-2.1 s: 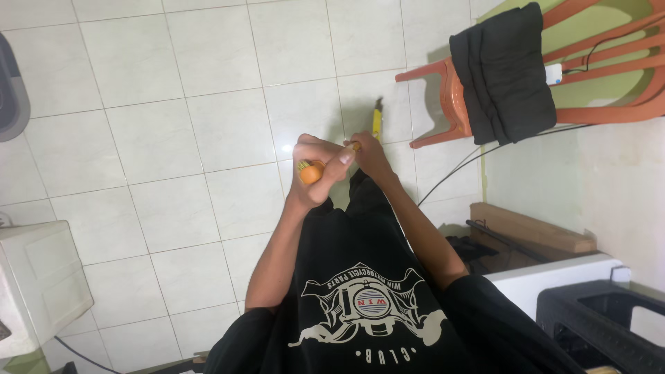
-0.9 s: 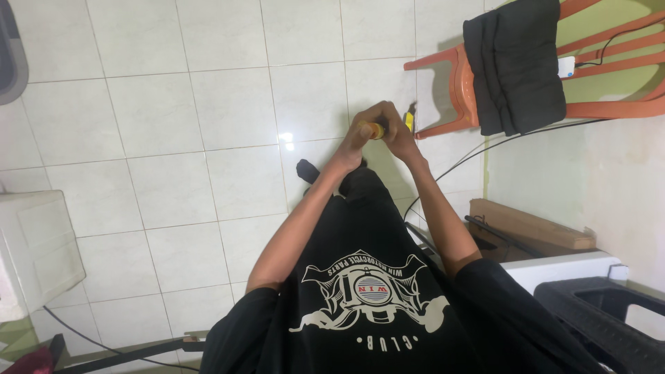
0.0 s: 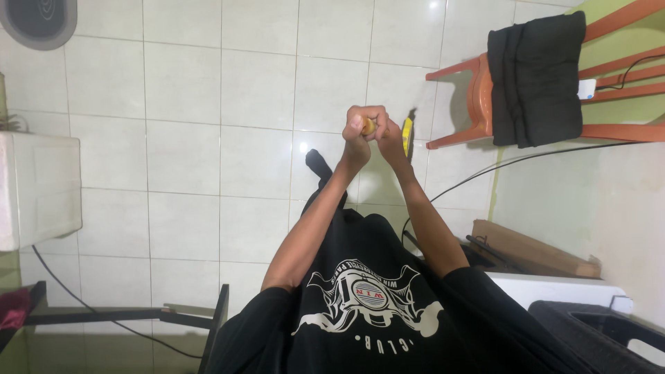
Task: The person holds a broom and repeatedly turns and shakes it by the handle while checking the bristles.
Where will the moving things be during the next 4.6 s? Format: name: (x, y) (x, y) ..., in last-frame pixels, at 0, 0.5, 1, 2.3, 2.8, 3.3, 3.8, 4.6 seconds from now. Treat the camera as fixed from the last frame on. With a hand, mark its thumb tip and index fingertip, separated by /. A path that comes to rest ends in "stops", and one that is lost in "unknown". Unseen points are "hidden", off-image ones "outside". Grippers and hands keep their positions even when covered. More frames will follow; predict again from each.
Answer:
yellow broom with patterned handle: (387, 131) (373, 140) (366, 149) (306, 139) (302, 123) (270, 129) (245, 129) (216, 127)
left hand: (358, 118)/(372, 137) (364, 142)/(373, 156) (360, 158)/(363, 170) (231, 113)/(271, 140) (243, 89)/(270, 113) (221, 100)/(219, 119) (188, 100)/(189, 118) (130, 94)/(143, 122)
right hand: (377, 128)/(373, 125) (363, 134)/(364, 130) (348, 141)/(350, 137) (320, 136)/(312, 130) (318, 123)/(316, 115) (287, 120)/(290, 111) (259, 114)/(266, 109) (242, 115)/(239, 113)

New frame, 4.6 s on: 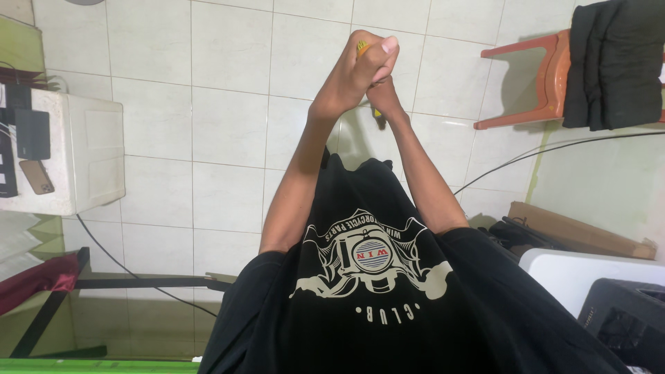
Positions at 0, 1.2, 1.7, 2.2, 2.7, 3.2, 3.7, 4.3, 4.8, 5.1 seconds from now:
yellow broom with patterned handle: (374, 89) (351, 85) (342, 92) (335, 103) (352, 95) (376, 99) (352, 94) (343, 95) (360, 91) (411, 87)
left hand: (391, 46)/(363, 78) (367, 34)/(339, 69) (361, 46)/(329, 77) (358, 64)/(327, 91) (324, 77)/(320, 106) (356, 88)/(357, 105) (325, 77)/(318, 98) (322, 73)/(316, 97) (367, 63)/(343, 96) (482, 19)/(430, 69)
right hand: (363, 79)/(359, 78) (334, 70)/(330, 61) (324, 76)/(322, 68) (319, 85)/(316, 78) (348, 88)/(346, 87) (371, 96)/(372, 101) (348, 94)/(344, 88) (333, 95)/(328, 94) (346, 98)/(336, 93) (374, 103)/(371, 97)

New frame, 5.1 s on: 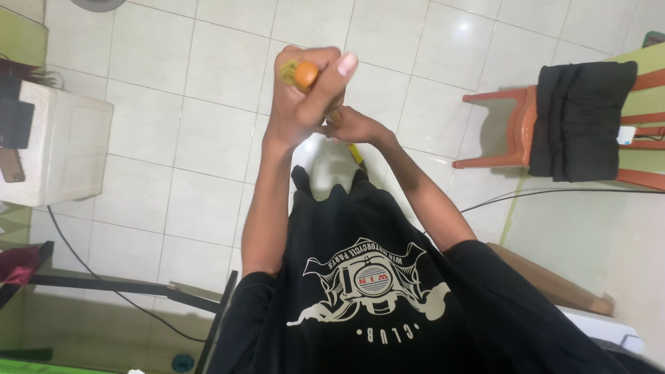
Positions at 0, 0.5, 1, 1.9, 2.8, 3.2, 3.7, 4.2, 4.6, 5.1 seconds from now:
yellow broom with patterned handle: (335, 118) (410, 132) (441, 130) (451, 108) (441, 105) (430, 110) (430, 124) (426, 130) (406, 126) (376, 124)
left hand: (347, 65)/(315, 103) (450, 95)/(422, 124) (482, 120)/(466, 141) (455, 97)/(446, 121) (456, 90)/(438, 120) (450, 91)/(431, 125) (453, 108)/(431, 141) (461, 109)/(432, 144) (445, 102)/(416, 140) (409, 85)/(380, 125)
right hand: (318, 130)/(318, 125) (387, 132)/(386, 135) (415, 128)/(409, 131) (439, 110)/(434, 106) (417, 105)/(416, 103) (406, 109)/(403, 107) (405, 123)/(397, 114) (398, 127)/(391, 123) (383, 128)/(377, 129) (350, 126)/(348, 118)

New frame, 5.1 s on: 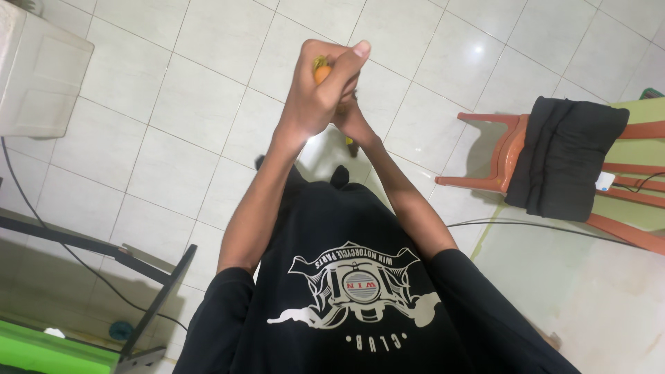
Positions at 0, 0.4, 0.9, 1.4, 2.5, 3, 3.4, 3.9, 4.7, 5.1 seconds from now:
yellow broom with patterned handle: (342, 107) (293, 84) (218, 55) (202, 50) (194, 56) (246, 26) (184, 10) outside outside outside
left hand: (362, 52)/(328, 97) outside/(262, 43) outside/(155, 3) outside outside outside (226, 56)/(215, 0) (187, 6)/(186, 1) outside outside
right hand: (324, 110)/(324, 101) (289, 84)/(289, 73) (237, 59)/(241, 51) (248, 75)/(237, 62) (227, 56)/(228, 50) (236, 13)/(231, 7) outside outside outside outside

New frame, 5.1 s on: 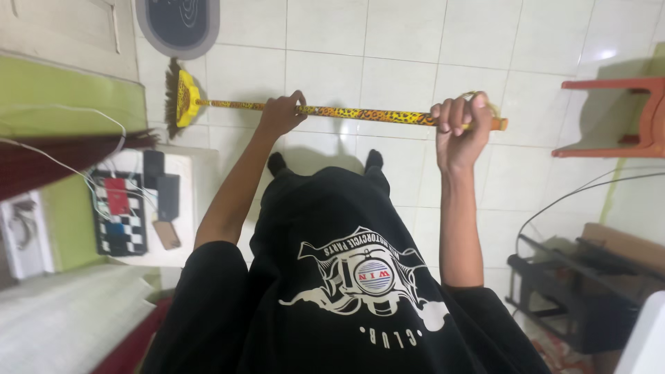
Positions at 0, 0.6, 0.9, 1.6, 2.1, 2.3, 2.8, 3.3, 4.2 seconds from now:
yellow broom with patterned handle: (322, 111) (219, 108) (196, 96) (173, 96) (175, 92) (175, 92) (183, 95) (199, 93) (213, 94)
left hand: (304, 116)/(299, 106) (225, 116)/(222, 107) (205, 105)/(208, 96) (192, 102)/(191, 94) (196, 102)/(196, 94) (200, 102)/(198, 93) (209, 98)/(212, 94) (224, 93)/(229, 91) (243, 90)/(248, 92)
right hand: (481, 96)/(470, 122) (299, 96)/(305, 118) (252, 101)/(255, 120) (199, 96)/(210, 118) (191, 81)/(200, 107) (183, 76)/(196, 103) (163, 74)/(180, 105) (174, 69)/(193, 103) (172, 69)/(189, 105)

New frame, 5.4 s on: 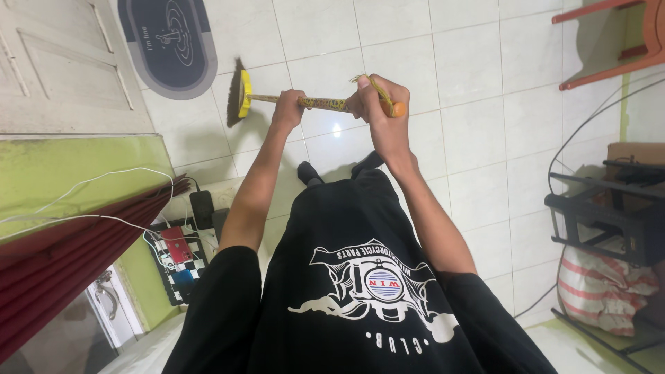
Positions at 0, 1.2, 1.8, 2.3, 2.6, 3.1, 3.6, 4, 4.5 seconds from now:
yellow broom with patterned handle: (309, 102) (353, 102) (383, 80) (419, 57) (435, 40) outside outside outside (357, 25)
left hand: (302, 101)/(309, 106) (356, 106)/(355, 108) (379, 86)/(381, 92) (398, 73)/(399, 83) (410, 67)/(411, 77) (464, 23)/(463, 33) (496, 15)/(497, 6) (414, 6)/(419, 7) (338, 40)/(339, 37)
right hand: (365, 78)/(366, 111) (397, 60)/(406, 103) (426, 22)/(435, 68) outside/(506, 16) outside outside outside outside outside/(444, 2)

